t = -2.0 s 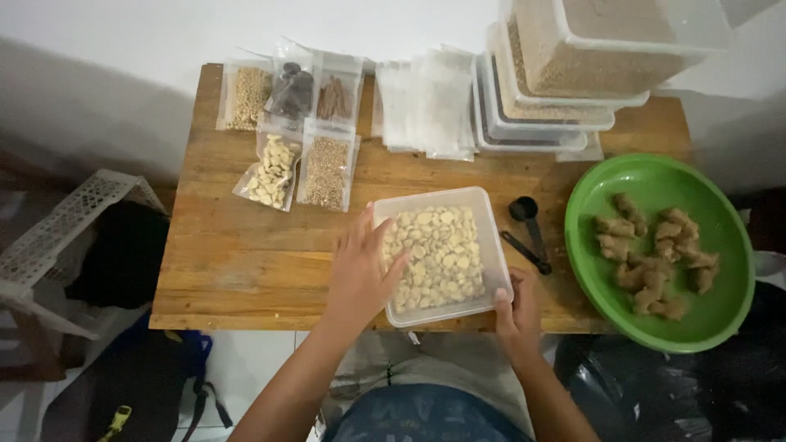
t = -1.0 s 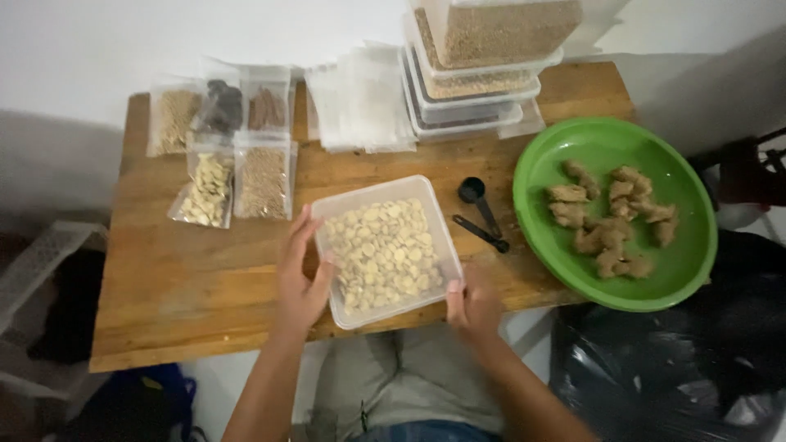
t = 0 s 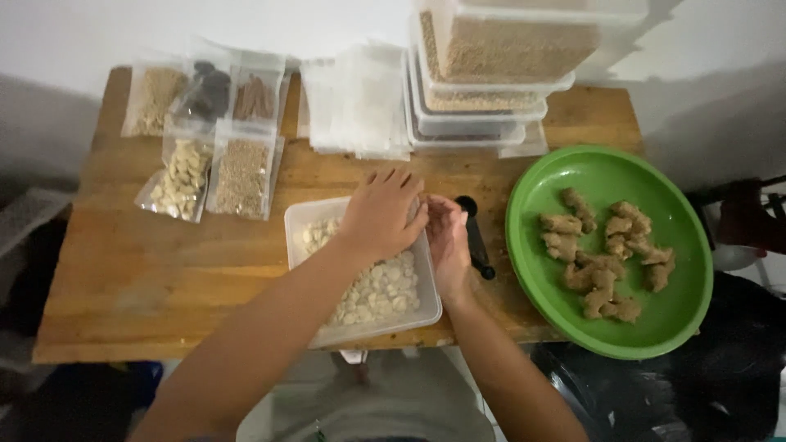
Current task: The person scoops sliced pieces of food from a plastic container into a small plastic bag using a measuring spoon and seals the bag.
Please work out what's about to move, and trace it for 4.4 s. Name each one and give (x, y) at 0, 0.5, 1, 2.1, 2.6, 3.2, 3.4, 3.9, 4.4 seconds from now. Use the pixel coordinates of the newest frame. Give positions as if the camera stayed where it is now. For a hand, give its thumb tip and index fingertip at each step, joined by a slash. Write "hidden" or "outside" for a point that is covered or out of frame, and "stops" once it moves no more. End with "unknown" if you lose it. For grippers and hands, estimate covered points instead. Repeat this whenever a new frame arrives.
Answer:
clear plastic lid: (362, 269) (362, 269) (363, 267) (363, 265) (360, 260) (361, 261) (362, 259) (364, 257) (269, 259)
left hand: (429, 204)/(419, 191) (429, 213)/(413, 192) (425, 213)/(412, 187) (428, 209)/(420, 179) (454, 303)/(453, 239) (459, 307)/(444, 273) (458, 311)/(445, 278) (458, 329)/(454, 314) (274, 376)/(266, 360)
right hand: (467, 213)/(433, 194) (458, 216)/(430, 204) (451, 217)/(433, 194) (442, 211)/(404, 200) (416, 230)/(415, 229) (417, 227)/(418, 210) (416, 229)/(418, 210) (420, 230)/(423, 210) (395, 253)/(406, 238)

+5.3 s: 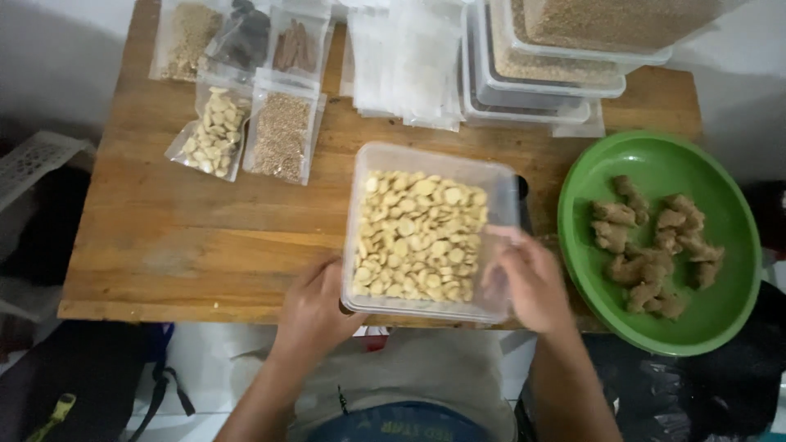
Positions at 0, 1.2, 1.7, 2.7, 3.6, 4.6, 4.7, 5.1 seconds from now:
small clear zip bag: hidden (427, 76) (411, 68) (411, 138) (462, 120) (452, 118) stops
left hand: (378, 294)/(350, 267) (377, 114)/(402, 95) (369, 83)/(363, 83) (364, 106)/(370, 99) (437, 179)/(442, 155) (419, 172)/(438, 146) (417, 172)/(437, 149) (424, 178)/(448, 145)
right hand: (501, 247)/(482, 235) (507, 260)/(497, 244) (504, 257)/(494, 250) (456, 143)/(457, 129) (426, 182)/(473, 134) (430, 164)/(436, 156) (430, 164)/(435, 158) (433, 171)/(441, 158)

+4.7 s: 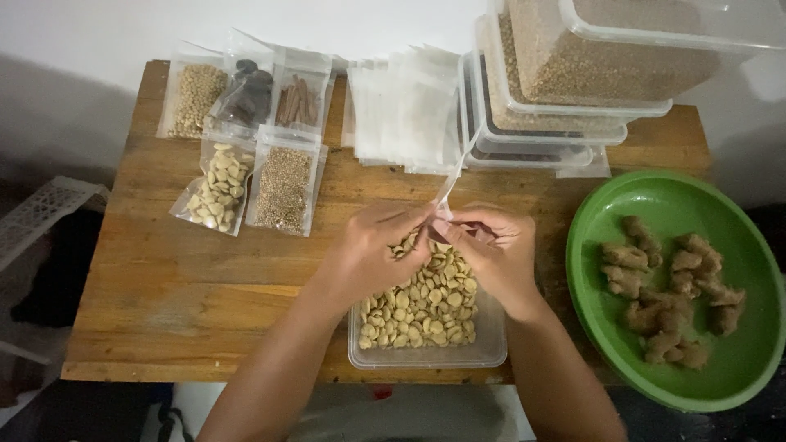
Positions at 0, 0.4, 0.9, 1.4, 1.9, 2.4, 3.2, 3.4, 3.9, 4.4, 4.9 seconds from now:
small clear zip bag: (456, 179) (461, 177) (440, 173) (440, 179) (433, 200) (401, 219) (401, 218) (403, 221) (418, 226) (398, 226) (387, 219)
left hand: (423, 232)/(442, 210) (430, 240)/(453, 209) (428, 229)/(445, 222) (421, 225)/(428, 230) (450, 259)/(468, 207) (439, 244)/(436, 183) (431, 237)/(443, 192) (427, 243)/(448, 206) (416, 228)/(450, 202) (436, 246)/(450, 198) (428, 243)/(425, 183)
right hand: (435, 224)/(440, 219) (439, 230)/(446, 217) (453, 223)/(446, 211) (459, 226)/(445, 228) (457, 215)/(444, 192) (461, 219)/(478, 218) (434, 250)/(425, 238) (433, 262)/(426, 249) (455, 280)/(419, 234) (495, 238)/(438, 235) (532, 253)/(546, 244)

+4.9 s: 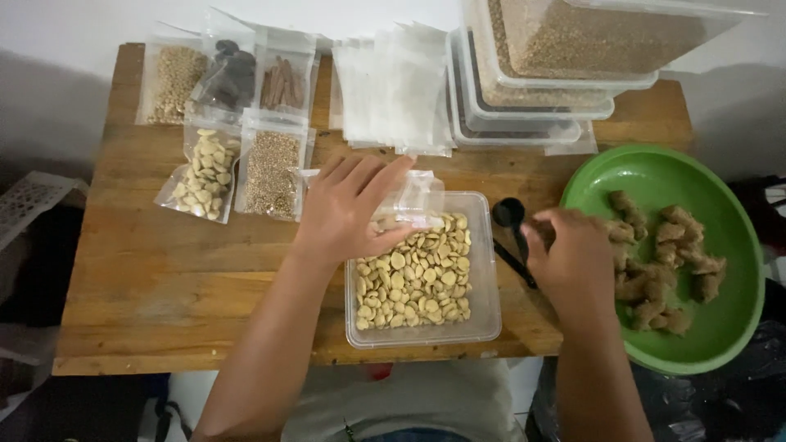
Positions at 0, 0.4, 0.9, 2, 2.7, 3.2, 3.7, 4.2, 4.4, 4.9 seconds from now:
small clear zip bag: (381, 199) (380, 204) (376, 192) (371, 191) (369, 190) (367, 192) (389, 208) (395, 211) (397, 210) (401, 221)
large black measuring spoon: (513, 226) (510, 235) (415, 315) (408, 286) (393, 281) (441, 254) (448, 229) (423, 229) (431, 230) (440, 257)
left hand: (423, 222)/(418, 161) (421, 226)/(416, 167) (412, 213)/(405, 150) (416, 211)/(400, 142) (413, 208)/(398, 144) (408, 205)/(398, 156) (433, 234)/(425, 179) (434, 237)/(423, 171) (435, 241)/(425, 170) (427, 254)/(428, 177)
right hand: (524, 229)/(537, 219) (510, 245)/(527, 244) (443, 303)/(439, 305) (433, 284)/(428, 286) (426, 276)/(409, 282) (501, 262)/(482, 257) (498, 227)/(485, 223) (478, 236)/(474, 221) (483, 237)/(476, 224) (501, 250)/(477, 237)

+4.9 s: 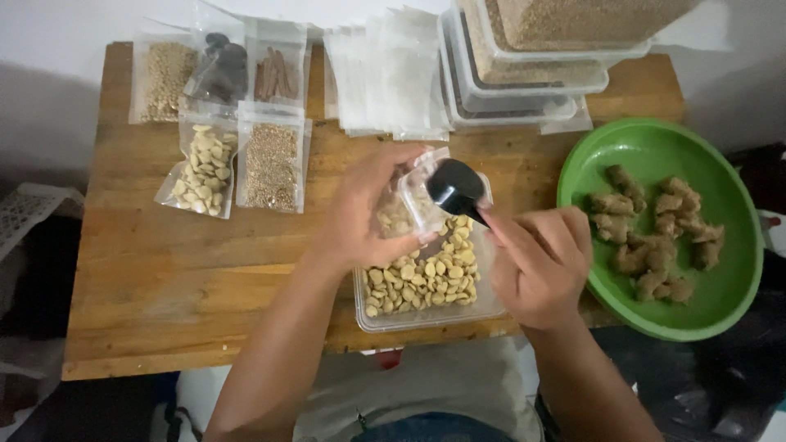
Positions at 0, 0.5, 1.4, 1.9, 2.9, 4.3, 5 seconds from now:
small clear zip bag: (405, 201) (303, 159) (325, 169) (355, 179) (370, 179) (402, 201) (399, 190)
large black measuring spoon: (465, 198) (395, 295) (456, 212) (420, 256) (400, 275) (478, 186) (464, 176)
left hand: (433, 233)/(430, 156) (260, 179)/(329, 83) (286, 166)/(353, 97) (317, 160)/(394, 113) (350, 172)/(385, 116) (436, 226)/(432, 158) (432, 211)/(415, 138)
right hand: (506, 224)/(482, 212) (415, 294)/(410, 301) (479, 225)/(472, 237) (451, 279)/(428, 269) (428, 281)/(411, 302) (495, 210)/(486, 199) (492, 202)/(484, 193)

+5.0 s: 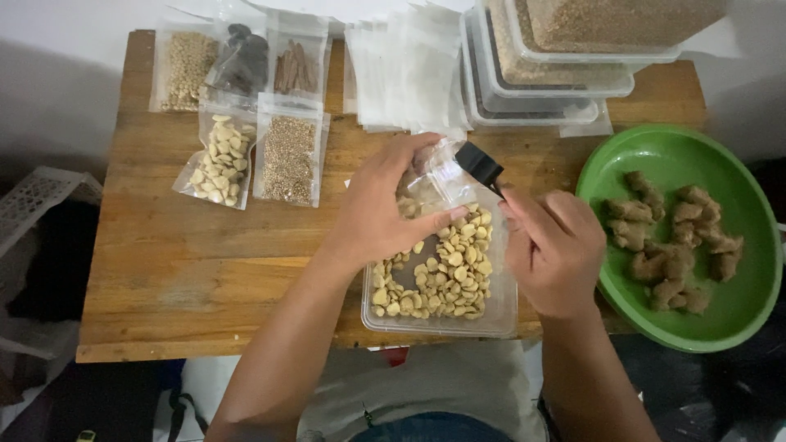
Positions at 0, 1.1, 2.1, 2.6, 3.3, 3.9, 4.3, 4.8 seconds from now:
small clear zip bag: (420, 187) (323, 147) (364, 166) (365, 168) (379, 174) (345, 161) (398, 184) (415, 188)
large black measuring spoon: (486, 174) (453, 233) (442, 245) (470, 212) (419, 260) (439, 241) (503, 200) (488, 176)
left hand: (453, 209)/(440, 134) (241, 145)/(337, 76) (307, 158)/(388, 96) (305, 158)/(387, 102) (317, 164)/(381, 90) (367, 189)/(349, 99) (437, 219)/(434, 144) (459, 220)/(436, 148)
right hand: (515, 202)/(506, 193) (479, 233)/(470, 243) (472, 242)/(457, 248) (503, 212)/(479, 220) (439, 273)/(433, 274) (463, 241)/(448, 240) (518, 217)/(513, 204) (494, 191)/(498, 175)

